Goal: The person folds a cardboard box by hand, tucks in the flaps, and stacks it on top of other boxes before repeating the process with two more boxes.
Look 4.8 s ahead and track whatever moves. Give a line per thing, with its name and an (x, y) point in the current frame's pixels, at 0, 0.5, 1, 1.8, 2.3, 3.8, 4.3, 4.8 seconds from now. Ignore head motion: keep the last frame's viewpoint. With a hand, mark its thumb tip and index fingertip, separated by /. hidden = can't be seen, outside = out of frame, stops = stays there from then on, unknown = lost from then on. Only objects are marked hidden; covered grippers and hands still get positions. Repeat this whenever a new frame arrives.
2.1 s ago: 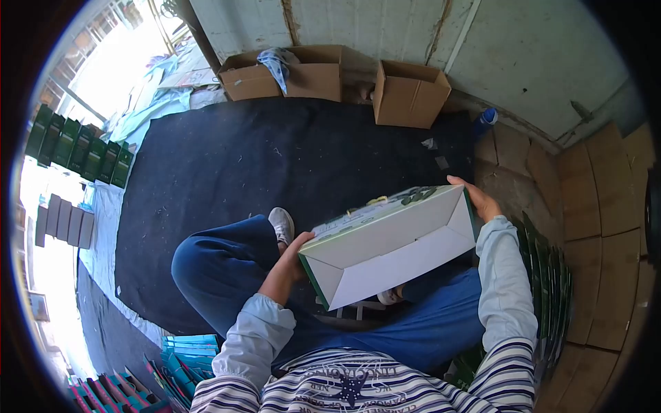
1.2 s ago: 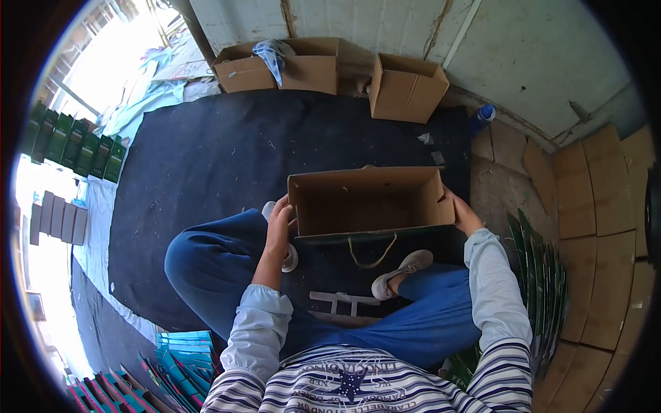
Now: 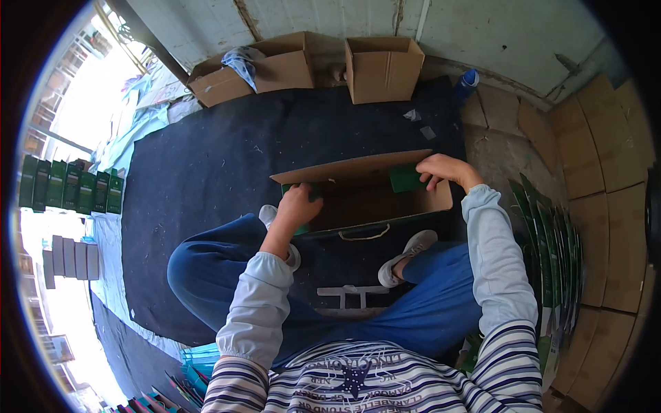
green and white radish gift box: (364, 194) (357, 196) (355, 199) (350, 200) (354, 200) (352, 201) (357, 203) (359, 202)
left hand: (319, 201)/(307, 188) (290, 215)/(296, 198) (283, 216)/(298, 194) (286, 205)/(278, 197) (306, 208)/(301, 166) (309, 216)/(284, 202) (308, 210)/(286, 203) (308, 210)/(285, 202)
right hand: (418, 173)/(420, 169) (410, 188)/(422, 167) (422, 155)/(422, 163) (413, 195)/(410, 167) (412, 195)/(408, 168) (412, 194)/(408, 168) (416, 190)/(422, 192) (416, 203)/(431, 193)

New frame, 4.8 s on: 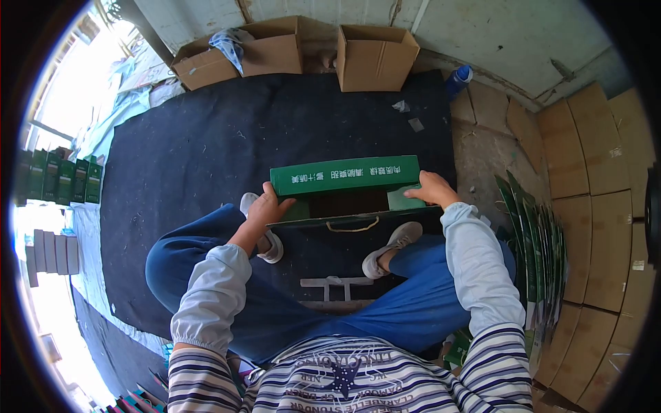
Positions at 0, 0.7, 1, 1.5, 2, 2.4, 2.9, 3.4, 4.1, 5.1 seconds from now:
green and white radish gift box: (348, 192) (350, 171) (319, 144) (266, 161) (191, 158) (185, 154) (181, 150) stops
green and white radish gift box: hidden hidden hidden hidden hidden hidden hidden hidden (564, 268) (621, 164)
left hand: (294, 199)/(270, 190) (287, 187)/(285, 174) (252, 108)/(245, 124) (221, 163)/(205, 161) (224, 172)/(212, 157) (216, 169)/(208, 157) (239, 165)/(261, 169) (238, 172)/(248, 188) unknown
right hand: (406, 195)/(420, 185) (421, 196)/(415, 192) (393, 147)/(382, 155) (298, 154)/(303, 156) (221, 156)/(222, 150) (334, 222)/(326, 217) (557, 280)/(558, 276) (563, 272)/(564, 269) (567, 277)/(567, 274) unknown

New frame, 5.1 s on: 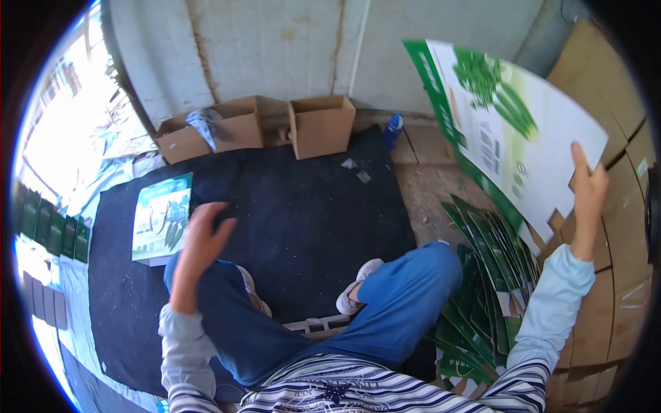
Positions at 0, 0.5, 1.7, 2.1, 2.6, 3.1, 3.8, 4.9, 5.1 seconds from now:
green and white radish gift box: (504, 129) (365, 130) (289, 216) (301, 203) (297, 214) (301, 209) (314, 209) stops
left hand: (230, 223)/(223, 206) (275, 218)/(263, 194) (265, 214)/(271, 202) (263, 227)/(267, 209) (275, 240)/(270, 204) (290, 238)/(282, 202) (314, 232)/(300, 205) (341, 273)/(325, 253) (334, 263)/(326, 249)
right hand: (574, 146)/(575, 147) (479, 49)/(480, 52) (312, 197)/(320, 162) (349, 166)/(352, 154) (319, 170)/(323, 155) (302, 221)/(303, 206) (320, 272)/(322, 257) (334, 175)/(339, 170) (338, 173)/(346, 171)

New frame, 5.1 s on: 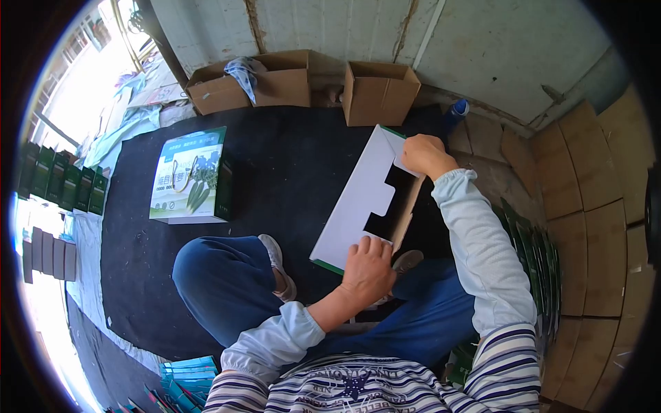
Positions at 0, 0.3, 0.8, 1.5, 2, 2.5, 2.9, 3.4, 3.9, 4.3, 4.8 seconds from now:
green and white radish gift box: (372, 201) (368, 218) (369, 210) (372, 219) (372, 227) (361, 157) (358, 214) (361, 218) (357, 208) (361, 207) (350, 212)
left hand: (389, 266)/(383, 248) (351, 259)/(343, 238) (358, 260)/(345, 227) (364, 265)/(353, 241) (283, 225)/(303, 239) (279, 220)/(289, 206) (288, 232)/(282, 218) (295, 213)/(287, 218) (300, 208)/(289, 205) (298, 207)/(287, 210) (290, 202)/(287, 209)
right hand: (407, 158)/(414, 157) (410, 190)/(421, 200) (411, 228)/(404, 197) (414, 238)/(406, 216) (442, 164)/(430, 184) (473, 158)/(450, 168) (439, 193)/(425, 194) (417, 199)/(419, 204) (407, 196)/(420, 197) (417, 180)/(423, 161) (399, 208)/(399, 182)

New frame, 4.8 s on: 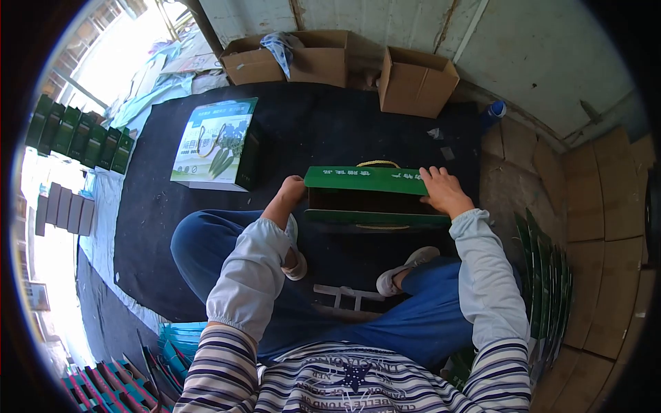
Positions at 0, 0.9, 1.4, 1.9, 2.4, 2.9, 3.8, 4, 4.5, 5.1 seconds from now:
green and white radish gift box: (372, 196) (372, 200) (369, 199) (367, 200) (369, 200) (375, 200) (377, 197) (377, 198) (360, 140) (246, 138)
left hand: (312, 179)/(308, 185) (318, 189)/(307, 184) (303, 176)/(309, 188) (327, 213)/(305, 173) (325, 217)/(304, 174) (324, 214)/(305, 173) (305, 212)/(304, 190) (310, 226)/(316, 208) (300, 124)/(278, 114) (194, 107)/(175, 110)
right hand: (422, 199)/(426, 173) (410, 203)/(419, 170) (410, 202)/(417, 175) (409, 203)/(417, 174) (408, 204)/(416, 173) (445, 202)/(449, 207) (451, 207)/(453, 212) (446, 231)/(449, 220) (413, 174)/(413, 171) (268, 134)/(273, 148)

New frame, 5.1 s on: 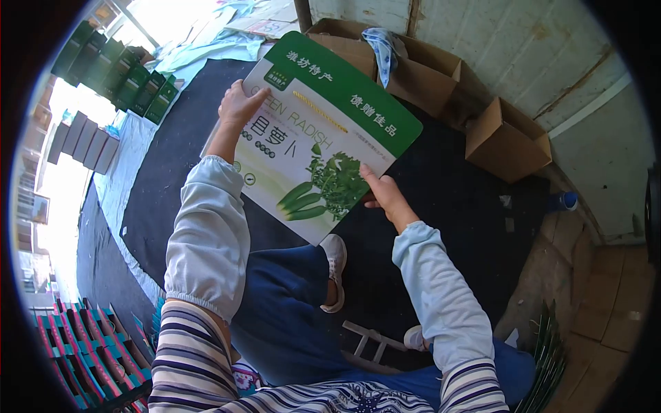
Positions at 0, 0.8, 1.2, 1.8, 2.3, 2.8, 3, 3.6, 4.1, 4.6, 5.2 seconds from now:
green and white radish gift box: (315, 139) (273, 126) (271, 119) (271, 111) stops
green and white radish gift box: hidden hidden hidden hidden hidden (542, 408) (550, 402) hidden (568, 292) (504, 323) (498, 299)
left hand: (269, 90)/(239, 84) (302, 184)/(303, 148) (300, 161)/(299, 130) (329, 151)/(317, 130) (430, 292)/(416, 285) (407, 275)/(387, 271) (400, 273)/(382, 268) (489, 296)/(504, 255) (486, 234)/(465, 199) (450, 290)/(461, 276) (446, 273)/(462, 239)
right hand: (363, 166)/(359, 180) (350, 192)/(352, 188) (388, 234)/(386, 231) (440, 279)/(441, 264) outside (550, 394)/(551, 394) (558, 396)/(559, 395) unknown

